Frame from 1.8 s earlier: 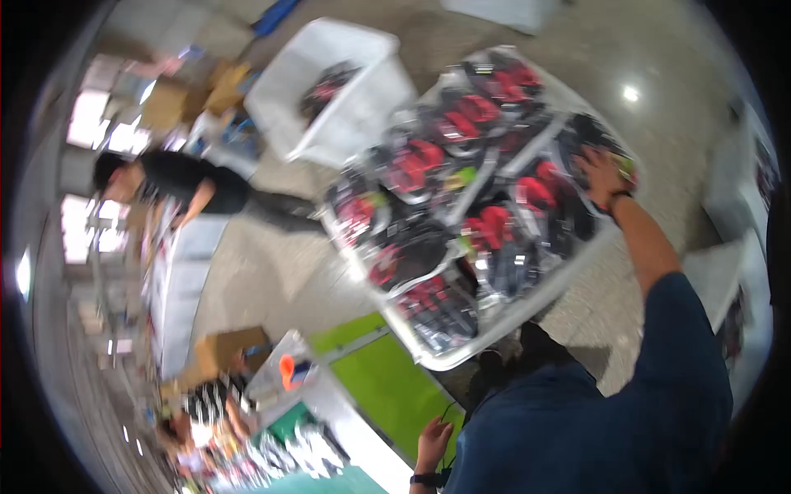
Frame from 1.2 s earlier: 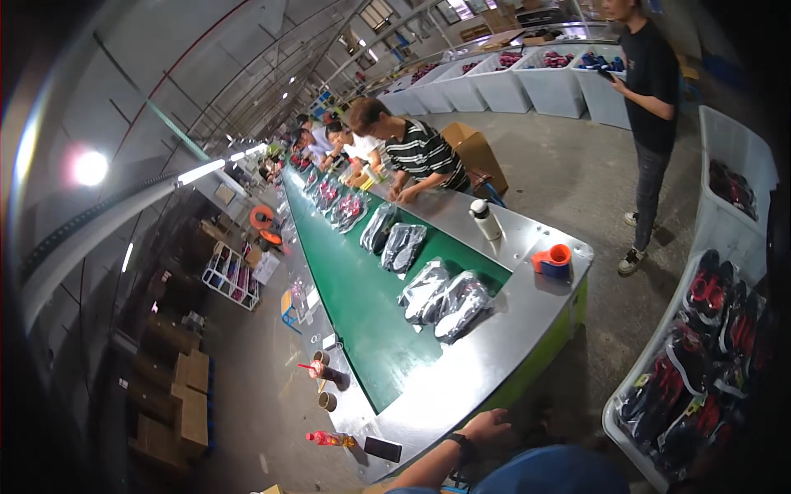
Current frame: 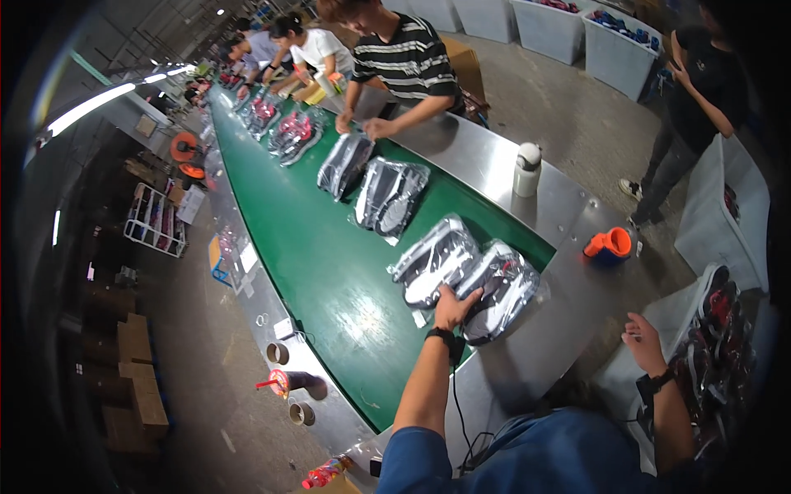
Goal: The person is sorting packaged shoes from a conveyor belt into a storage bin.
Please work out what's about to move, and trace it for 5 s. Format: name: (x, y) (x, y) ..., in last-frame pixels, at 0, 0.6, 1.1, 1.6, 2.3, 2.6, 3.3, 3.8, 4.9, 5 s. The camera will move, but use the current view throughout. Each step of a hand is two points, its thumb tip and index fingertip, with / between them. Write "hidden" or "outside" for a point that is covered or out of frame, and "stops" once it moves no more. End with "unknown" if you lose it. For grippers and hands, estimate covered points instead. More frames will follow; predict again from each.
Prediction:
bagged pair of black and red shoes: (498, 290) (484, 253) (489, 295) (416, 249) (400, 266) (381, 280) (466, 284) (459, 268) (480, 192) (476, 191)
left hand: (480, 292)/(454, 290) (473, 301)/(456, 270) (420, 326)/(443, 329) (381, 288)/(407, 266) (366, 305)/(390, 271) (365, 322)/(388, 287) (446, 343)/(461, 309) (400, 271)/(426, 254) (395, 394)/(401, 385) (395, 395)/(400, 387)
right hand: (626, 338)/(630, 316) (562, 268)/(556, 265) (505, 252)/(500, 246) (453, 261)/(447, 221) (434, 289)/(429, 234) (428, 323)/(425, 244) (536, 319)/(520, 257) (488, 219)/(471, 241) (515, 196)/(510, 170) (512, 197)/(509, 170)

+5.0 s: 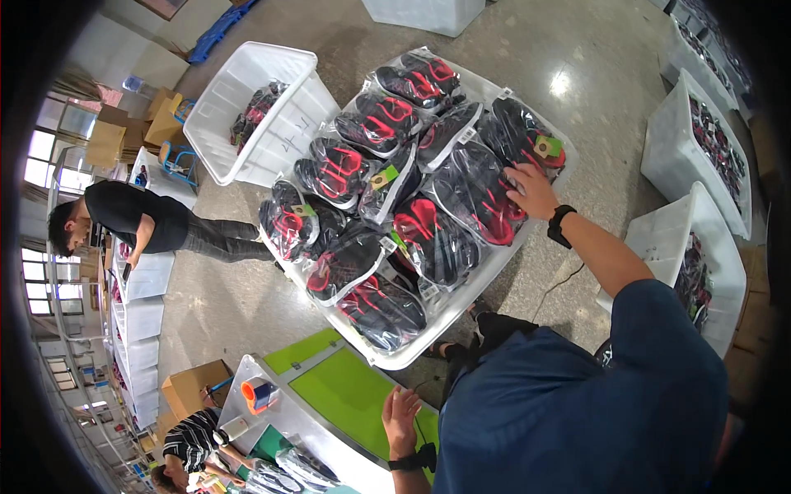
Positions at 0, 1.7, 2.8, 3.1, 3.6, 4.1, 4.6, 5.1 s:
bagged pair of black and red shoes: (476, 191) (710, 420) stops
bagged pair of black and red shoes: (307, 468) (307, 468) (417, 276) (401, 266) (422, 313) (428, 304) (464, 289) (471, 276)
left hand: (395, 395)/(400, 387) (445, 332)/(432, 323) (440, 286)/(427, 274) (431, 290)/(415, 264) (417, 345)/(410, 345) (429, 331)/(418, 327) (455, 334)/(454, 313) (467, 335)/(450, 303)
right hand: (512, 197)/(508, 170) (651, 367)/(664, 346) (621, 371)/(632, 352) (613, 359)/(622, 339) (600, 353)/(608, 334) (582, 337)/(586, 319) (501, 323)/(513, 298) (508, 330)/(528, 287)

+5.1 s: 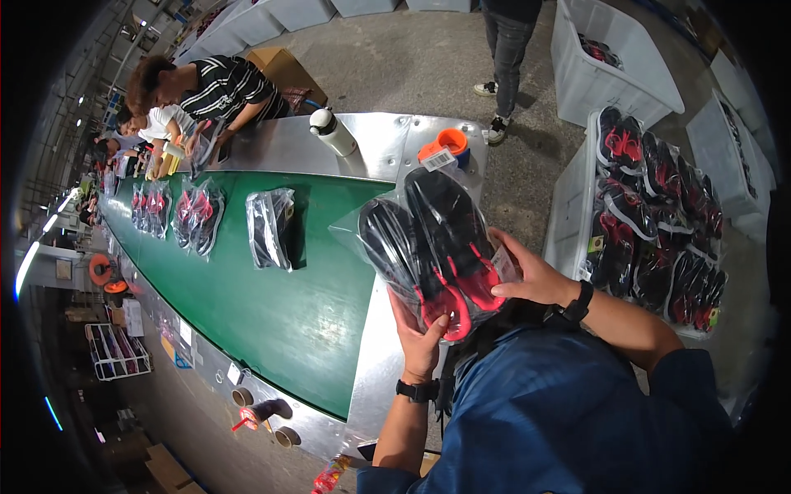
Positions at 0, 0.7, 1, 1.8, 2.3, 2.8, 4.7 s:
bagged pair of black and red shoes: (433, 251) (472, 259) (512, 264) (670, 275) (658, 272) stops
bagged pair of black and red shoes: (205, 144) (205, 144) (205, 144) (205, 144) (205, 144) (357, 264) (429, 266)
left hand: (446, 317)/(397, 283) (435, 301)/(433, 277) (484, 280)/(487, 269) (541, 329)/(525, 319) (485, 347)/(471, 341) (357, 295)/(345, 303) (408, 304)/(406, 289)
right hand: (495, 293)/(492, 231) (529, 249)/(507, 240) (550, 250)/(534, 255) (680, 300)/(680, 285) (659, 300)/(672, 290) (649, 279)/(660, 265) (465, 260)/(452, 238)

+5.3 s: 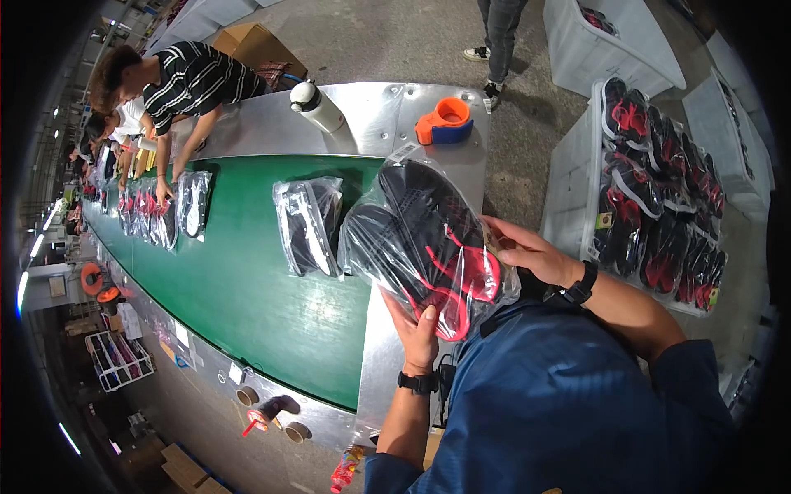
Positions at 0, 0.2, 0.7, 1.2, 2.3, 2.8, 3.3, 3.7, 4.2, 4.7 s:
bagged pair of black and red shoes: (426, 245) (423, 245) (400, 255) (344, 281) (312, 302) (323, 293) (336, 296) (351, 300) (359, 293) (377, 300)
left hand: (430, 307)/(384, 283) (434, 311)/(380, 285) (432, 329)/(365, 295) (415, 339)/(339, 321) (353, 323)/(322, 327) (359, 314)/(329, 318) (360, 318)/(333, 318) (368, 321)/(340, 319) (373, 320)/(345, 318) (379, 333)/(354, 317)
right hand: (503, 256)/(481, 220) (501, 262)/(480, 218) (493, 262)/(467, 221) (441, 266)/(405, 228) (342, 271)/(347, 245) (345, 261)/(355, 237) (349, 262)/(360, 239) (362, 262)/(373, 243) (368, 260)/(380, 241) (385, 280)/(380, 263)

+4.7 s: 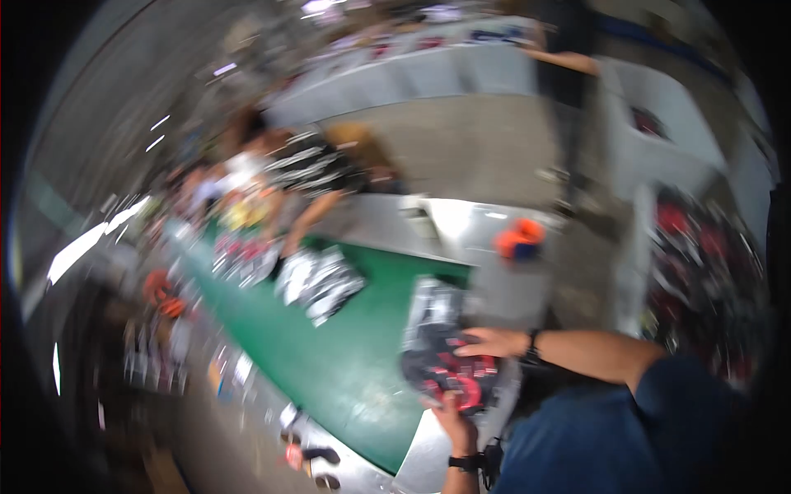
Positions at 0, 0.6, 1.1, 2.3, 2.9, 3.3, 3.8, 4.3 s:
bagged pair of black and red shoes: (455, 368) (631, 337) (662, 311) (669, 311) stops
bagged pair of black and red shoes with green tag: (435, 304) (435, 304) (435, 304) (435, 304) (442, 319) (459, 348) (465, 335) (572, 284)
left hand: (452, 395)/(430, 385) (559, 393)/(548, 377) (551, 418)/(535, 404) (402, 343)/(384, 338) (438, 337)/(412, 321) (444, 392)/(436, 379) (438, 361)/(444, 356) (508, 318)/(515, 314)
right hand: (464, 354)/(460, 345) (662, 341)/(656, 318) (679, 328)/(686, 314) (649, 329)/(653, 310) (633, 349)/(635, 330) (621, 348)/(622, 330) (612, 337)/(610, 318) (651, 289)/(648, 270)

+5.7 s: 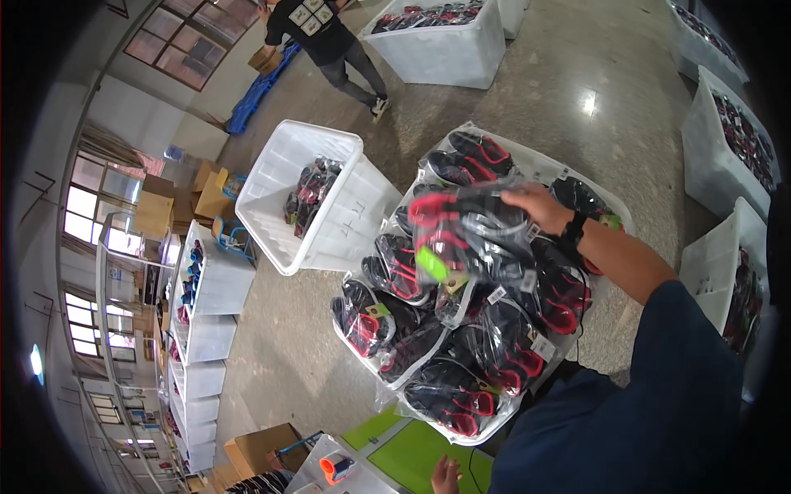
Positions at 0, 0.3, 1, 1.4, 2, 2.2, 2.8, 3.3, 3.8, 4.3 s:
bagged pair of black and red shoes with green tag: (476, 235) (468, 161) (472, 168) (458, 185) stops
left hand: (448, 464)/(445, 456) (470, 488)/(464, 484) outside outside outside outside outside outside outside outside
right hand: (503, 201)/(495, 203) (501, 143)/(500, 148) (506, 149)/(521, 140) (500, 255)/(495, 237) (424, 432)/(418, 418) (425, 447)/(422, 433) (415, 463)/(413, 450) (432, 460)/(426, 452) (429, 463)/(423, 456) (374, 490)/(371, 478)

